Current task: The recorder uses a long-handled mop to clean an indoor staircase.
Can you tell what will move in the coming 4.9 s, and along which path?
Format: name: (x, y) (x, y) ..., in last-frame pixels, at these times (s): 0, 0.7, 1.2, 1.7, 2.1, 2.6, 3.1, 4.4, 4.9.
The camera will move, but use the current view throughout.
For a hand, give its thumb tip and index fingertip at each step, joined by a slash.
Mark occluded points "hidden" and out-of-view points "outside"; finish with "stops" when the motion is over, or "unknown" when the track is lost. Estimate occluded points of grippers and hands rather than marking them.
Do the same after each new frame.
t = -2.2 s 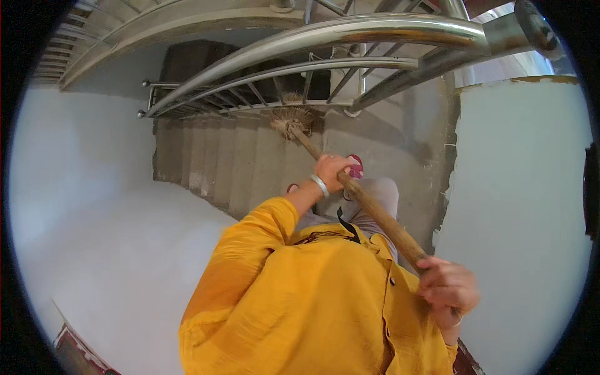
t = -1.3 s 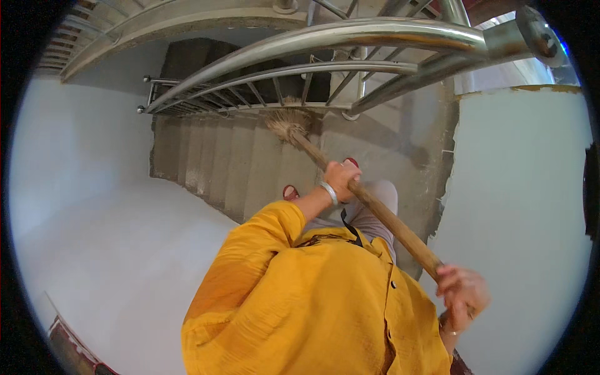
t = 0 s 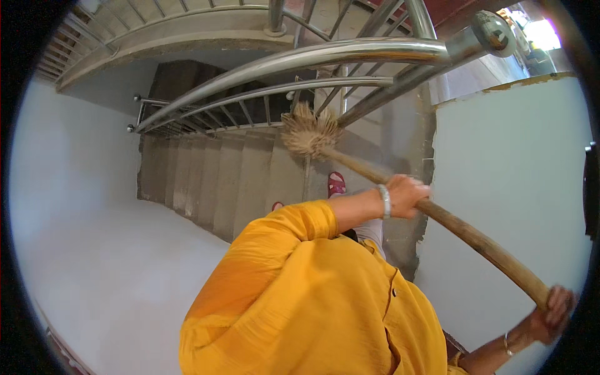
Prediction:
wooden-handled string mop: (424, 205) (222, 154) (208, 214) (213, 180) (217, 178) (229, 184) (229, 196) (330, 168) (385, 181)
left hand: (418, 210)/(426, 202) (250, 152)/(246, 151) (219, 188)/(218, 186) (202, 186)/(199, 185) (206, 184)/(205, 186) (222, 192)/(220, 193) (223, 203)/(220, 202) (318, 175)/(316, 166) (369, 185)/(373, 175)
right hand: (564, 302)/(567, 293) (423, 119)/(415, 104) (345, 128)/(342, 129) (343, 107)/(344, 107) (332, 103)/(336, 106) (330, 104)/(333, 106) (336, 107)/(338, 107) (525, 128)/(505, 99) (525, 250)/(522, 245)

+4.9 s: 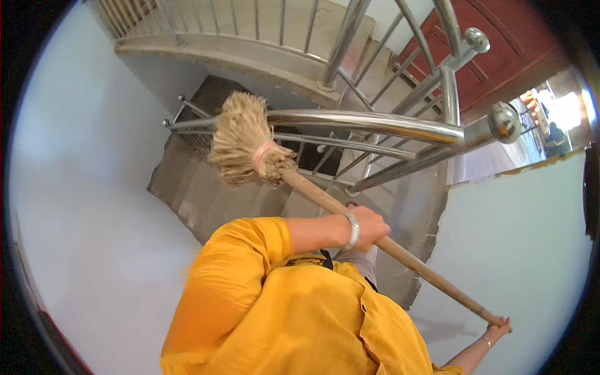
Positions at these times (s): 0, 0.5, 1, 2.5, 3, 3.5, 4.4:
wooden-handled string mop: (386, 245) (467, 245) (423, 193) (269, 149) (205, 145) (248, 199) (384, 224)
left hand: (372, 242)/(378, 235) (463, 306)/(467, 302) (441, 246)/(445, 241) (308, 175)/(311, 163) (250, 178)/(245, 172) (238, 182)/(245, 185) (383, 216)/(386, 220)
right hand: (509, 323)/(507, 319) (480, 361)/(479, 362) (514, 319)/(516, 317) (409, 241)/(399, 211) (255, 164)/(244, 150) (350, 242)/(328, 223) (544, 253)/(546, 234)

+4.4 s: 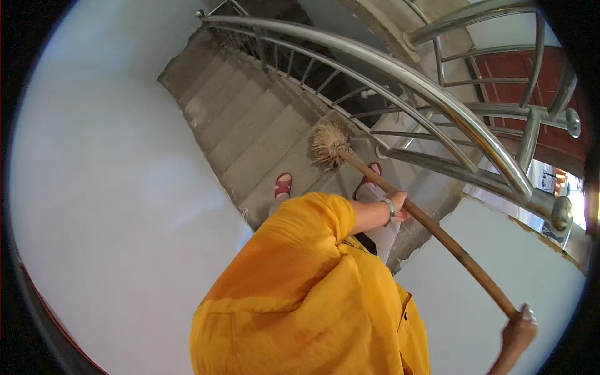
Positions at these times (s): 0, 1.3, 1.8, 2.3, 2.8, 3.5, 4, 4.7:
wooden-handled string mop: (411, 208) (292, 167) (286, 189) (283, 192) (327, 163) (307, 176) (307, 180) (368, 146)
left hand: (409, 196)/(409, 201) (308, 153)/(300, 151) (299, 173)/(293, 172) (304, 175)/(295, 173) (346, 157)/(339, 147) (319, 178)/(312, 165) (325, 190)/(332, 176) (345, 162)/(352, 154)
right hand: (517, 320)/(527, 307) (475, 184)/(449, 146) (294, 242)/(284, 242) (313, 253)/(304, 256) (335, 230)/(327, 232) (331, 207)/(324, 207) (385, 269)/(368, 230) (471, 171)/(450, 170)

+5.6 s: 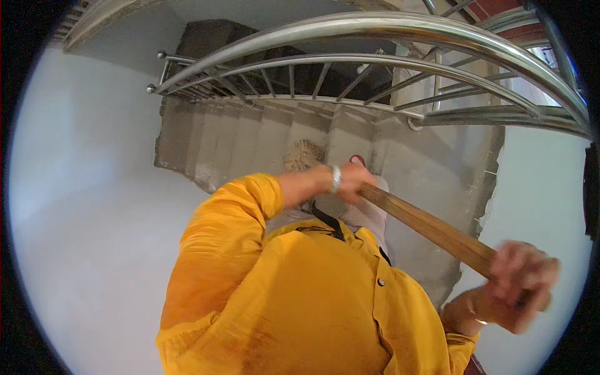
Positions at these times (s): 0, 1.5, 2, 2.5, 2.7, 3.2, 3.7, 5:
wooden-handled string mop: (369, 192) (311, 183) (317, 188) (325, 180) (343, 190) (355, 183) (346, 177) (308, 171)
left hand: (360, 201)/(372, 192) (323, 168)/(326, 160) (327, 173)/(329, 166) (335, 164)/(335, 161) (355, 175)/(355, 171) (361, 173)/(363, 167) (349, 178)/(353, 168) (309, 173)/(308, 158)
right hand: (544, 297)/(530, 289) (345, 349)/(348, 337) (344, 346)/(350, 335) (357, 310)/(355, 305) (407, 342)/(403, 335) (411, 313)/(408, 316) (423, 279)/(423, 279) (421, 241)/(417, 239)

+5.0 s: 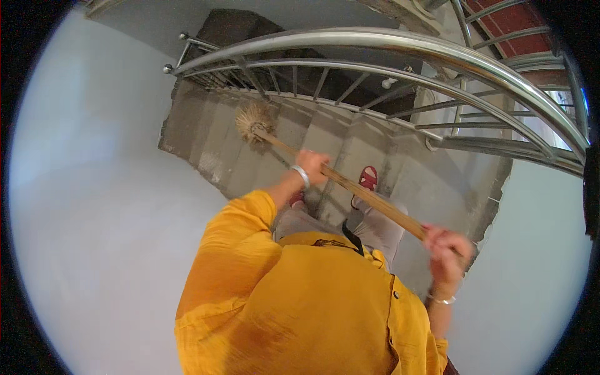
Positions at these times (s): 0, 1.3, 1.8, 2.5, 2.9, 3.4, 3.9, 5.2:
wooden-handled string mop: (336, 176) (441, 240) (313, 164) (297, 166) (286, 167) (263, 185) (271, 207) (314, 140)
left hand: (329, 177)/(329, 163) (423, 232)/(431, 230) (308, 164)/(307, 157) (314, 158)/(311, 154) (319, 157)/(311, 154) (293, 168)/(287, 168) (297, 190)/(290, 195) (331, 138)/(324, 133)

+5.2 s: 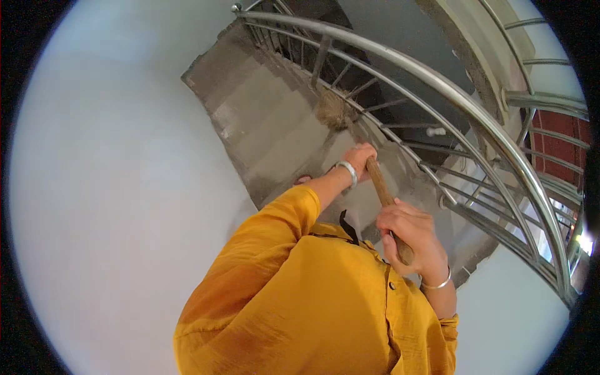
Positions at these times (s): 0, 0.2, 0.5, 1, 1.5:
wooden-handled string mop: (374, 170) (387, 171) (404, 158) (394, 148) (362, 136)
left hand: (376, 165)/(372, 159) (381, 172)/(381, 164) (389, 166)/(391, 156) (387, 163)/(390, 154) (367, 155)/(372, 146)
right hand: (391, 235)/(388, 228) (415, 226)/(413, 217) (432, 207)/(433, 195) (439, 201)/(442, 193) (384, 176)/(390, 174)

